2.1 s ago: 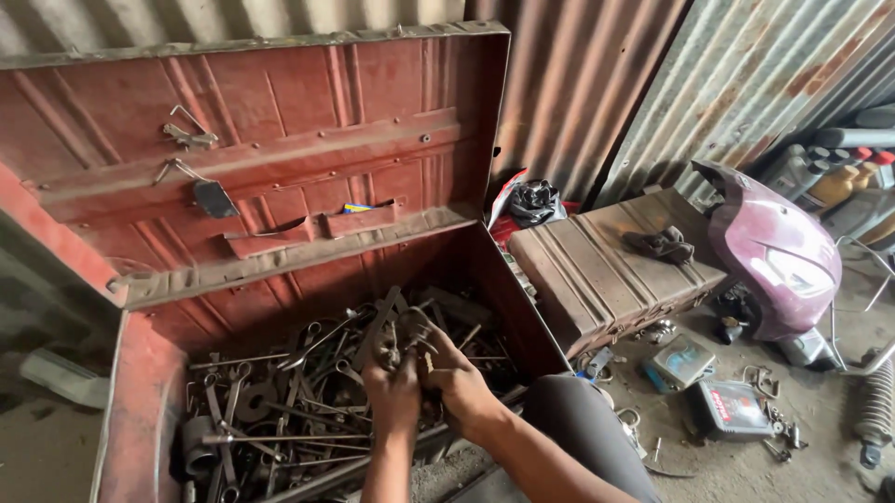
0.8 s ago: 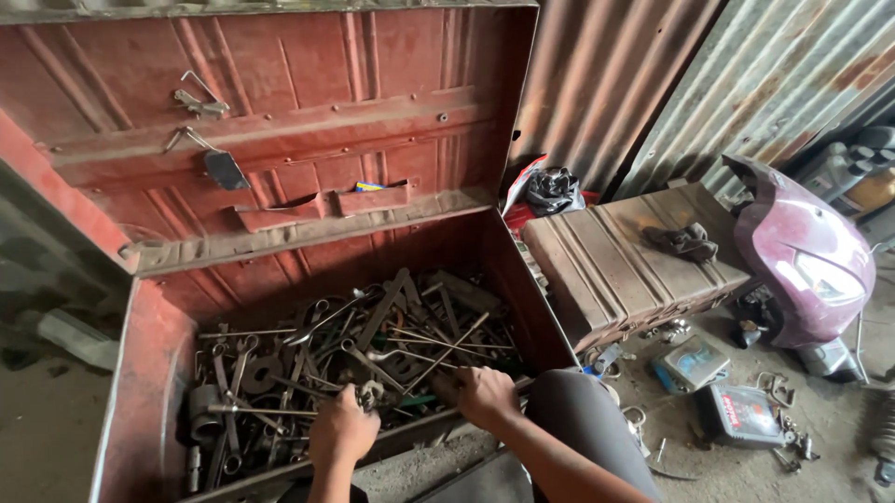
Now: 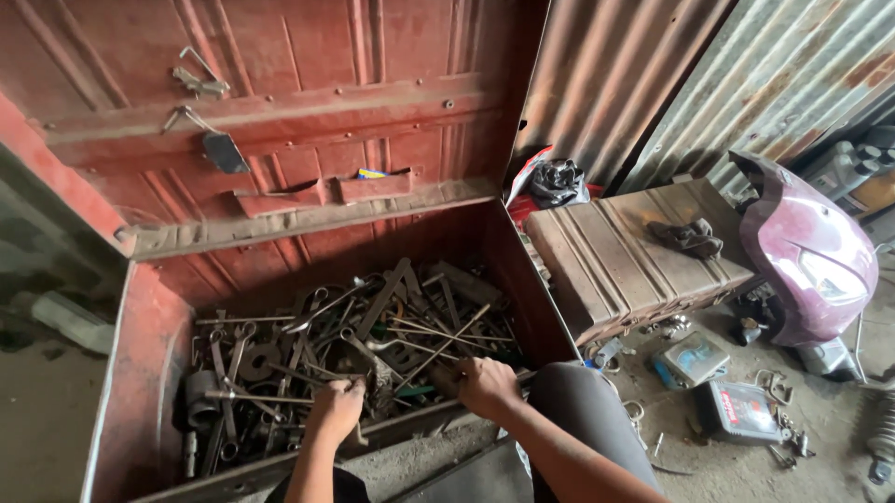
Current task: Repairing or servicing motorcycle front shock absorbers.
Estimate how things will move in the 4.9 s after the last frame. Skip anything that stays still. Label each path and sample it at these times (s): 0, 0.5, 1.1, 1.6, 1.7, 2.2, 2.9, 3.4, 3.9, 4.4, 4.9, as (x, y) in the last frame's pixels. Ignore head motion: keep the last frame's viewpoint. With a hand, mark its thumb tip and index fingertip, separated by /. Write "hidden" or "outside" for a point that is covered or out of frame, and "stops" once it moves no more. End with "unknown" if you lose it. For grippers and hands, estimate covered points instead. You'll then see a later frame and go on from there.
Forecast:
left hand: (361, 377)/(355, 386) (351, 389)/(345, 376) (359, 392)/(357, 397) (366, 388)/(358, 393) (367, 388)/(358, 391) (361, 390)/(352, 390) (361, 370)/(345, 387) (352, 402)/(351, 407) (356, 416)/(366, 399) (356, 426)/(354, 430) (367, 402)/(353, 393)

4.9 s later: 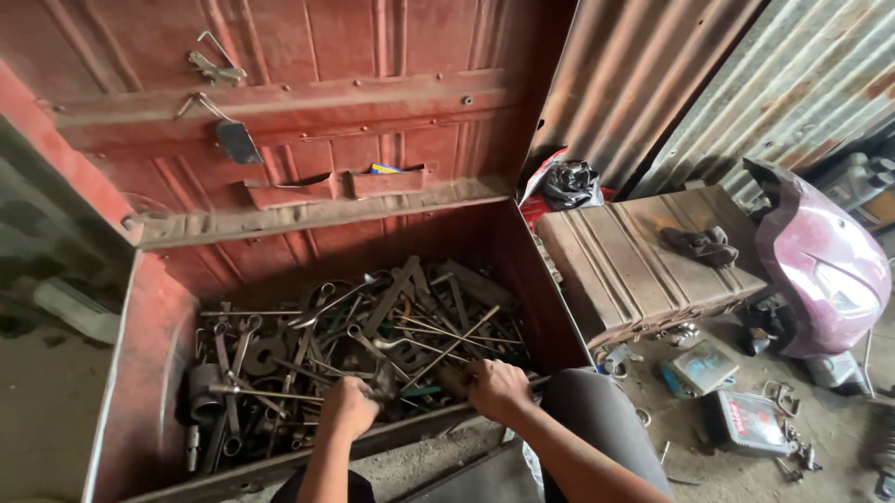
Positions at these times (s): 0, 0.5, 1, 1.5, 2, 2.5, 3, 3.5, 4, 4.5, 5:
dirty grey rag: (383, 386) (369, 404) (365, 408) (372, 395) (366, 386) (363, 389) (367, 364) (355, 383) (456, 353) (391, 373) (449, 348)
left hand: (377, 402)/(364, 393) (360, 405)/(355, 396) (366, 406)/(361, 401) (377, 399)/(361, 392) (361, 396)/(355, 385) (350, 400)/(354, 390) (361, 378)/(347, 390) (353, 389)/(347, 379) (443, 345)/(452, 341) (379, 351)/(387, 347) (453, 380)/(447, 364)
right hand: (474, 385)/(466, 376) (463, 385)/(466, 376) (445, 387)/(467, 389) (445, 385)/(470, 389) (458, 388)/(467, 385) (455, 390)/(463, 386) (447, 381)/(461, 371) (475, 341)/(464, 345) (468, 354)/(454, 327) (465, 362)/(446, 341) (453, 335)/(445, 355)

